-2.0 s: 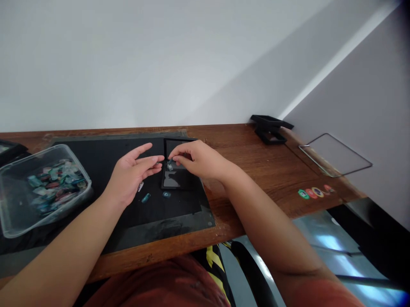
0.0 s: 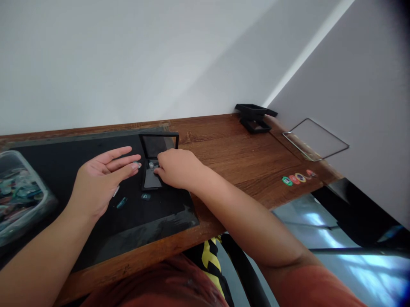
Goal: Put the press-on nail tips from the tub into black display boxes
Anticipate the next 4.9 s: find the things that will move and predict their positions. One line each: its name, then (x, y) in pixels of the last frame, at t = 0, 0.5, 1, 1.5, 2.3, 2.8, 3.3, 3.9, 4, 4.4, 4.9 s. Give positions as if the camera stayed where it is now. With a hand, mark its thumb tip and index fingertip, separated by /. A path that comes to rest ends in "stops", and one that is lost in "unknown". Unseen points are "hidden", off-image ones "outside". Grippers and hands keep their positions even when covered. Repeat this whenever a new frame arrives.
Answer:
gray-green patterned nail tip: (135, 166) (136, 166) (139, 171) (149, 169) (162, 167) (161, 166) stops
left hand: (141, 166)/(132, 149) (140, 169)/(120, 142) (142, 172)/(127, 143) (129, 162)/(122, 148) (134, 166)/(129, 153) (137, 169)/(133, 157) (130, 177)/(130, 163) (117, 192)/(119, 187) (118, 189)/(118, 187) (118, 184)/(117, 185) (114, 195)/(118, 183)
right hand: (156, 170)/(162, 168) (162, 171)/(166, 169) (143, 175)/(138, 170) (169, 171)/(172, 166) (163, 173)/(160, 166) (157, 168)/(157, 164) (163, 170)/(160, 160) (169, 165)/(165, 165) (170, 161)/(163, 164) (166, 163)/(167, 165) (171, 165)/(168, 166)

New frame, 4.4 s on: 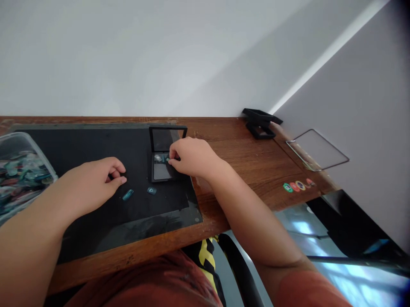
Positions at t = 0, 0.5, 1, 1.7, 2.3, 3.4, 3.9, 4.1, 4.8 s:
pale pink nail tip: (122, 180) (121, 180) (121, 182) (127, 171) (141, 169) (170, 155) (174, 158) (172, 158) hidden
long blue-teal nail tip: (127, 195) (127, 195) (127, 195) (127, 195) (127, 195) (127, 195) (129, 194) (128, 193) (137, 174)
left hand: (124, 176)/(122, 176) (120, 186)/(123, 175) (123, 184)/(121, 182) (138, 174)/(130, 167) (149, 172)/(144, 157) (135, 196)/(135, 172) (127, 201)/(133, 189) (128, 197)/(131, 190) (139, 172)/(135, 177)
right hand: (173, 160)/(174, 161) (178, 162)/(175, 162) (177, 160)/(175, 158) (160, 167)/(157, 158) (147, 174)/(136, 169) (171, 158)/(172, 154) (175, 162)/(176, 156) (175, 162)/(175, 154) (156, 168)/(148, 159)

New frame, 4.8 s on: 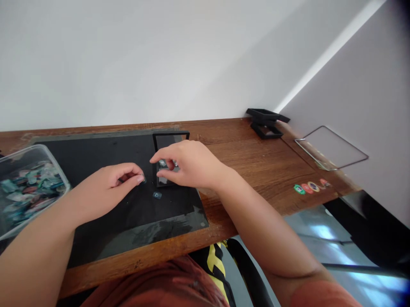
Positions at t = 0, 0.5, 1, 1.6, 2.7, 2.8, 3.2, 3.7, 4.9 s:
long blue-teal nail tip: (143, 179) (148, 176) (165, 164) (183, 162) (182, 162) (183, 162) (184, 161) (167, 160) (167, 153)
short blue nail tip with ring motif: (157, 195) (157, 195) (157, 195) (157, 196) (159, 176) (157, 171) (156, 171) (156, 172) (159, 175)
left hand: (144, 178)/(141, 182) (150, 172)/(145, 182) (155, 178)/(146, 187) (160, 197)/(153, 196) (158, 178)/(152, 180) (155, 175)/(150, 176) (157, 175)/(151, 176) (158, 176)/(152, 178) (159, 178)/(155, 178)
right hand: (160, 173)/(153, 164) (153, 181)/(144, 172) (168, 175)/(160, 166) (186, 168)/(183, 163) (186, 167)/(180, 162) (186, 167)/(181, 162) (185, 168)/(183, 161) (173, 167)/(166, 160) (167, 169)/(160, 153)

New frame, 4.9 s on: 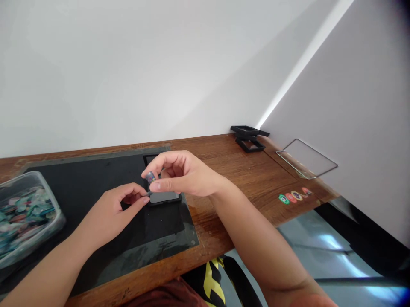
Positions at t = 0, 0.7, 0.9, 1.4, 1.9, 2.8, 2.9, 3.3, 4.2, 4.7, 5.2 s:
long blue-teal nail tip: (151, 178) (156, 174) (158, 178) (164, 211) (169, 210) (176, 177) (175, 177) (171, 180) stops
right hand: (151, 192)/(146, 178) (159, 178)/(159, 180) (161, 183)/(162, 184) (165, 213)/(166, 212) (169, 207)/(171, 210) (179, 178)/(179, 182) (177, 178)/(178, 181) (172, 179)/(175, 184) (177, 185)/(172, 176) (174, 182)/(172, 177) (173, 185)/(171, 178)

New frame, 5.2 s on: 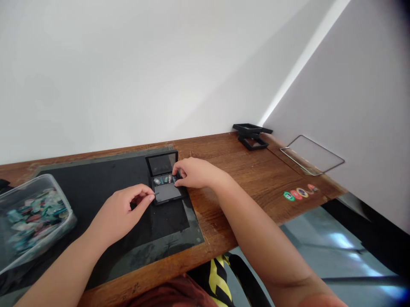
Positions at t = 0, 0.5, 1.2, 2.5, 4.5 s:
short blue nail tip with ring motif: (156, 194) (151, 186) (148, 184) (159, 193) (160, 193)
left hand: (155, 195)/(152, 199) (150, 187)/(147, 196) (147, 186)/(143, 197) (152, 188)/(145, 181) (130, 185)/(126, 178)
right hand: (177, 184)/(175, 177) (154, 188)/(154, 184) (148, 191)/(150, 185) (162, 196)/(161, 188) (162, 180)/(161, 178)

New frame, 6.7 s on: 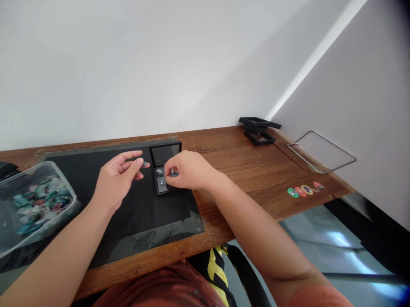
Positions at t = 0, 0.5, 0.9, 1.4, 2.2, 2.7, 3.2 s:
gray-blue nail tip: (145, 165) (149, 168) (158, 173) (159, 176) (161, 176) (159, 179) (158, 180)
left hand: (146, 158)/(143, 153) (149, 162)/(145, 155) (158, 166)/(150, 155) (160, 170)/(152, 151) (160, 178)/(136, 138) (157, 183)/(139, 138) (155, 182)/(141, 139)
right hand: (170, 176)/(168, 180) (176, 183)/(173, 185) (166, 179)/(162, 170) (159, 185)/(159, 178) (163, 182)/(158, 176) (167, 186)/(156, 179) (164, 186)/(157, 178)

